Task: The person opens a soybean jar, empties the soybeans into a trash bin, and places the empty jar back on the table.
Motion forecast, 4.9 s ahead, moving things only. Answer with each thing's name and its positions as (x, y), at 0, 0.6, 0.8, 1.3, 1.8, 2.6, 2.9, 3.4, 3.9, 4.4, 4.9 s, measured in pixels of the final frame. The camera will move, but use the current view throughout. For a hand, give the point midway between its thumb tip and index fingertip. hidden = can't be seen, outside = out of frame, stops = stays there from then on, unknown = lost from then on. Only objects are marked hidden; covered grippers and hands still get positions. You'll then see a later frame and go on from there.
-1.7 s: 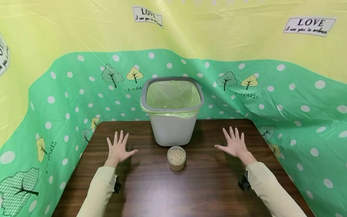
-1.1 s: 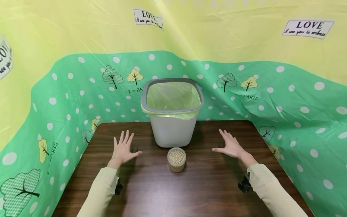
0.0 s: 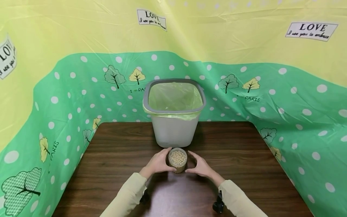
clear plastic jar: (178, 162) (178, 161) (178, 162) (178, 152) (181, 149) (179, 156) (179, 156) (181, 151) stops
round translucent jar lid: (178, 157) (178, 158) (178, 158) (177, 149) (177, 146) (176, 151) (176, 151) (176, 145) stops
soybeans: (178, 160) (178, 159) (178, 160) (178, 150) (180, 148) (178, 154) (178, 154) (180, 149) stops
left hand: (179, 159) (181, 160) (181, 160) (179, 150) (180, 148) (177, 151) (178, 152) (178, 147) stops
right hand: (192, 161) (184, 163) (184, 163) (185, 153) (186, 148) (184, 154) (184, 154) (186, 148) stops

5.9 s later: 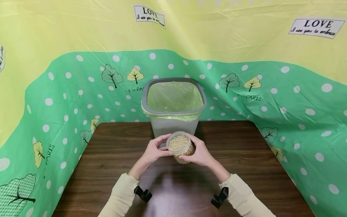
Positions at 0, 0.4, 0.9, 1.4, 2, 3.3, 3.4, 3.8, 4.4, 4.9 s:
clear plastic jar: (182, 148) (182, 150) (183, 146) (184, 147) (183, 149) (182, 150) (183, 149) (187, 148) (192, 149) (192, 151)
round translucent jar lid: (178, 143) (178, 145) (180, 143) (180, 142) (180, 145) (179, 147) (179, 146) (167, 141) (142, 148) (137, 160)
soybeans: (181, 146) (181, 148) (182, 145) (182, 145) (182, 147) (181, 148) (181, 148) (185, 147) (190, 147) (190, 149)
left hand: (178, 144) (178, 145) (177, 144) (178, 145) (178, 146) (180, 148) (180, 147) (168, 143) (144, 150) (140, 161)
right hand: (186, 146) (186, 147) (186, 146) (187, 146) (187, 148) (187, 150) (187, 149) (191, 148) (196, 148) (197, 150)

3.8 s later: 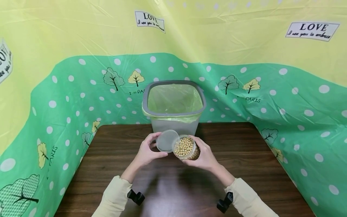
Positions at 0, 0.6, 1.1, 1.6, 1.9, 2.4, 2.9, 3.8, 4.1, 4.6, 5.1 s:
clear plastic jar: (187, 149) (191, 149) (192, 151) (194, 151) (194, 152) (196, 150) (198, 150) (217, 124) (219, 109) (213, 91) (207, 92)
round translucent jar lid: (168, 141) (143, 149) (138, 161) (139, 165) stops
soybeans: (185, 148) (190, 148) (190, 149) (192, 150) (193, 150) (194, 148) (197, 148) (217, 122) (218, 107) (212, 91) (206, 93)
left hand: (169, 144) (145, 151) (141, 162) (142, 167) (141, 168) (139, 141) (152, 107) stops
right hand: (191, 149) (196, 149) (197, 151) (199, 151) (199, 151) (202, 149) (205, 149) (223, 122) (225, 106) (219, 90) (213, 91)

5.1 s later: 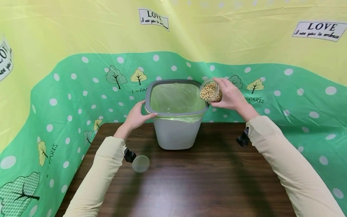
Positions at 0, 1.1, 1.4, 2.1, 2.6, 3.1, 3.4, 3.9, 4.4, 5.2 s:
clear plastic jar: (211, 92) (210, 90) (210, 90) (209, 88) (207, 88) (206, 87) (204, 87) (200, 85) (196, 85) (196, 82)
soybeans: (210, 93) (207, 93) (207, 93) (207, 92) (205, 91) (203, 92) (202, 92) (198, 94) (193, 92) (188, 102)
right hand: (218, 91) (216, 91) (215, 91) (214, 90) (213, 89) (211, 89) (209, 90) (204, 89) (200, 86) (199, 85)

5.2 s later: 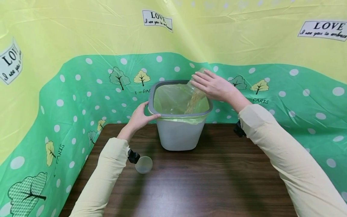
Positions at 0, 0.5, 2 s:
clear plastic jar: (200, 83) (202, 84) (238, 116)
right hand: (203, 86) (206, 87) (246, 115)

